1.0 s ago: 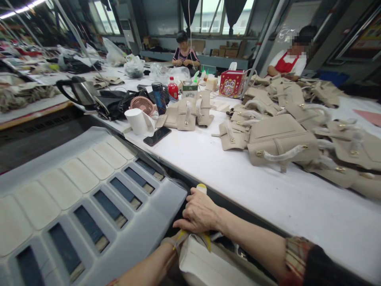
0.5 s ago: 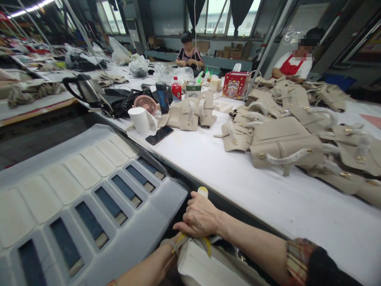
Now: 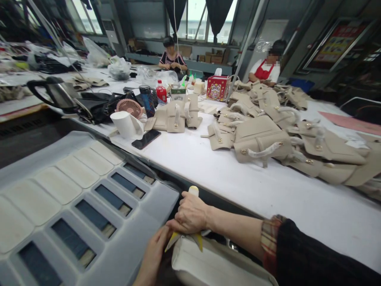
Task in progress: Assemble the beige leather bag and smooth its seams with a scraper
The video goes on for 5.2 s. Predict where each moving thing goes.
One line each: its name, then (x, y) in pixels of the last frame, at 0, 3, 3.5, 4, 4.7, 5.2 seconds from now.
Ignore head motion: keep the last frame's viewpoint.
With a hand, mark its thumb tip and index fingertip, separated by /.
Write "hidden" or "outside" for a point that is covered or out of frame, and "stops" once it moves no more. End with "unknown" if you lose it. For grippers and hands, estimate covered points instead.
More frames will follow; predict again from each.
yellow scraper with taped handle: (189, 221) outside outside outside outside outside
beige leather bag on white form: (215, 264) hidden hidden (215, 264) (219, 274) (216, 266)
right hand: (168, 228)/(184, 224) outside unknown

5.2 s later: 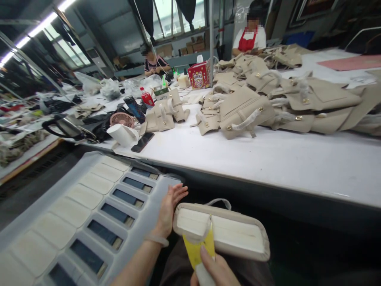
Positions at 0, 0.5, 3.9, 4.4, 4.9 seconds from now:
yellow scraper with taped handle: (202, 258) (275, 199) (285, 162) stops
beige leather bag on white form: (221, 232) (216, 229) (213, 221) stops
beige base panel with studs: hidden hidden hidden (209, 237) (214, 226)
left hand: (173, 188)/(184, 188) (180, 217)/(180, 202) unknown
right hand: (204, 243)/(191, 269) (267, 186)/(263, 197) unknown

